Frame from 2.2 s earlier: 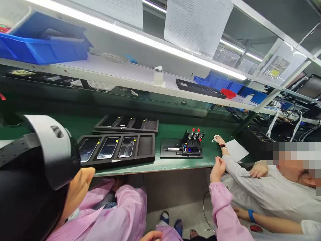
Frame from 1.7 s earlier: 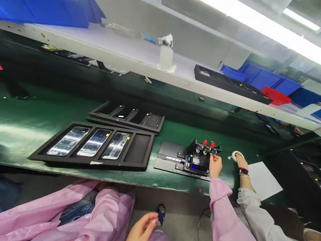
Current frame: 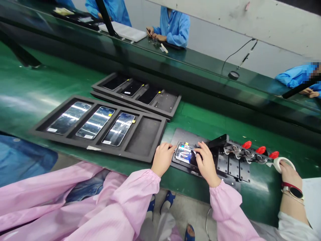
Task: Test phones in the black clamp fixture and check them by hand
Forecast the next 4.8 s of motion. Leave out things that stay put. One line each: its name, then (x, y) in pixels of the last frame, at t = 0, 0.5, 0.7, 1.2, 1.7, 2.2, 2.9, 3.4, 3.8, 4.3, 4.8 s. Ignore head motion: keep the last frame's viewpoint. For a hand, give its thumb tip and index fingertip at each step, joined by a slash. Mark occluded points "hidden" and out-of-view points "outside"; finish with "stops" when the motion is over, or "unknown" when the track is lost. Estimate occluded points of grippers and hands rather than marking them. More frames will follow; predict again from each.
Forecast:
smartphone with yellow sticker: (189, 155) (188, 155) (188, 155) (193, 156) (196, 156) (200, 158) stops
red-tipped clamp lever: (247, 145) (247, 145) (247, 145) (247, 145) (247, 145) (248, 143) (227, 154) stops
black sliding fixture plate: (187, 164) (186, 165) (185, 165) (191, 166) (195, 166) (199, 168) stops
left hand: (173, 151)/(176, 148) (169, 156)/(174, 146) (170, 156)/(174, 146) (172, 151)/(175, 147) (180, 152)/(181, 151) (183, 153)/(187, 149) (187, 157)/(188, 148) (188, 150)/(187, 148) (191, 148)/(187, 147) (186, 146)/(183, 144) (163, 204)/(173, 181)
right hand: (198, 155)/(194, 151) (196, 157)/(191, 149) (190, 162)/(184, 152) (211, 164)/(208, 153) (250, 157)/(255, 148) (250, 146)/(251, 138) (224, 154)/(228, 163) (206, 193)/(203, 203) (201, 193)/(197, 202) (203, 191)/(198, 198) (202, 191)/(198, 199)

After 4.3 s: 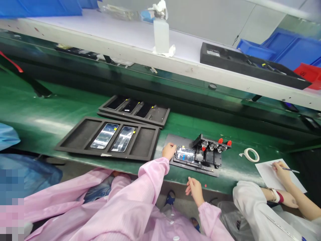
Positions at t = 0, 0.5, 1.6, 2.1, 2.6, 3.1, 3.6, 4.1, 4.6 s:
left hand: (175, 146)/(174, 146) (160, 191)/(167, 174) (160, 190)/(167, 173) (160, 189)/(167, 173) (160, 188)/(167, 173) (160, 187)/(167, 173) (161, 187)/(167, 173) (164, 181)/(168, 172) (173, 153)/(175, 151)
right hand: (189, 177)/(187, 185) (188, 177)/(187, 185) (188, 176)/(187, 185) (187, 177)/(188, 185) (188, 177)/(187, 184) (188, 177)/(187, 185) (188, 177)/(187, 185) (206, 156)/(207, 155) (203, 150)/(207, 151)

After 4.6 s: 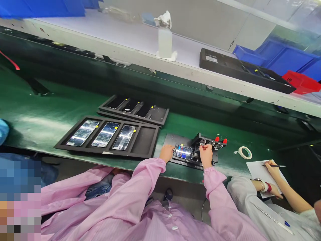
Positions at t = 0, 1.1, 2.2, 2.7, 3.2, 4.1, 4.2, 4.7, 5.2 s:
red-tipped clamp lever: (205, 147) (209, 136) stops
red-tipped clamp lever: (217, 139) (217, 146) (209, 148) (209, 148) (209, 148) (209, 148) (209, 148) (209, 148) (213, 147)
black sliding fixture plate: (186, 159) (192, 161) stops
left hand: (173, 151)/(175, 149) (180, 151)/(183, 147) (176, 157)/(179, 148) (173, 165)/(176, 154) (172, 165)/(176, 154) (172, 164)/(176, 154) (172, 164)/(176, 154) (172, 163)/(177, 154) (179, 154)/(181, 150)
right hand: (201, 147)/(205, 148) (215, 146)/(217, 149) (193, 180)/(194, 178) (192, 180)/(195, 178) (192, 180)/(195, 178) (192, 180)/(195, 179) (192, 180)/(194, 179) (216, 153)/(218, 152) (211, 148)/(213, 149)

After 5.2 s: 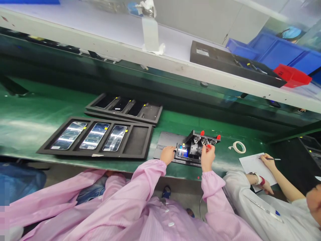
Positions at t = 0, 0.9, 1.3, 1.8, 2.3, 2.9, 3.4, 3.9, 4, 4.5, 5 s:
smartphone with yellow sticker: (184, 151) (192, 152) stops
red-tipped clamp lever: (207, 144) (211, 137) stops
red-tipped clamp lever: (219, 137) (217, 148) (211, 147) (211, 148) (211, 148) (211, 148) (211, 148) (211, 148) (211, 148) (211, 148) (221, 149)
black sliding fixture plate: (187, 159) (194, 160) stops
left hand: (173, 152)/(176, 148) (181, 151)/(185, 147) (181, 154)/(188, 149) (173, 162)/(175, 153) (168, 184)/(173, 170) (166, 185)/(172, 171) (165, 184)/(172, 171) (168, 182)/(172, 171) (169, 181)/(172, 171) (172, 175)/(174, 171) (181, 152)/(182, 153)
right hand: (205, 145)/(206, 146) (214, 149)/(217, 150) (209, 148)/(212, 150) (188, 175)/(191, 177) (188, 176)/(191, 177) (187, 175)/(191, 177) (188, 171)/(191, 176) (188, 177)/(191, 178) (188, 177)/(191, 179) (212, 157)/(216, 156) (215, 147)/(219, 147)

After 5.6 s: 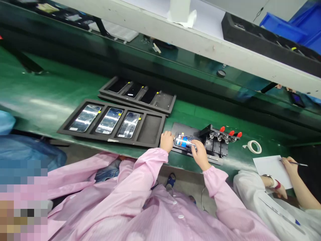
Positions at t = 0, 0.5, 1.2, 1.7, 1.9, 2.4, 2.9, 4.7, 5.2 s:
smartphone with yellow sticker: (185, 142) (181, 141) (182, 141) (179, 164) (180, 166) (180, 167) (180, 166) (155, 134) (152, 133)
smartphone with yellow sticker: (129, 125) (129, 125) (129, 125) (129, 125) (129, 125) (129, 125) (129, 125) (129, 130) (128, 176)
left hand: (178, 140)/(176, 137) (169, 141)/(172, 136) (170, 144)/(175, 138) (165, 165)/(176, 148) (168, 173)/(175, 147) (173, 188)/(176, 150) (174, 190)/(177, 152) (124, 133)/(125, 128) (109, 170)/(140, 160)
right hand: (195, 146)/(192, 141) (185, 144)/(184, 139) (178, 147)/(190, 131) (181, 194)/(188, 151) (180, 193)/(190, 152) (179, 194)/(189, 155) (179, 197)/(189, 156) (152, 136)/(156, 130) unknown

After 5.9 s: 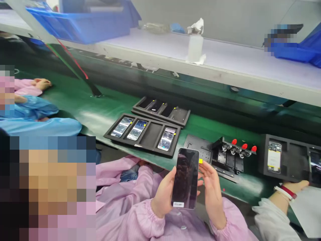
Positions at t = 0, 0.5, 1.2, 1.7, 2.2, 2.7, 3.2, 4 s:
smartphone with yellow sticker: (186, 178) (188, 188) (186, 190) (184, 182) (181, 179) (177, 180) (179, 177) (185, 182)
left hand: (178, 166)/(195, 172) (180, 169)/(199, 171) (180, 170)/(198, 170) (178, 169)/(192, 163) (176, 167)/(192, 166) (173, 166)/(190, 167) (174, 168)/(178, 161) (186, 200)/(183, 160)
right hand: (208, 176)/(205, 163) (216, 201)/(206, 187) (204, 189)/(205, 171) (181, 209)/(201, 166) (185, 201)/(198, 165) (183, 210)/(196, 167) (189, 181)/(189, 163) (195, 189)/(194, 168)

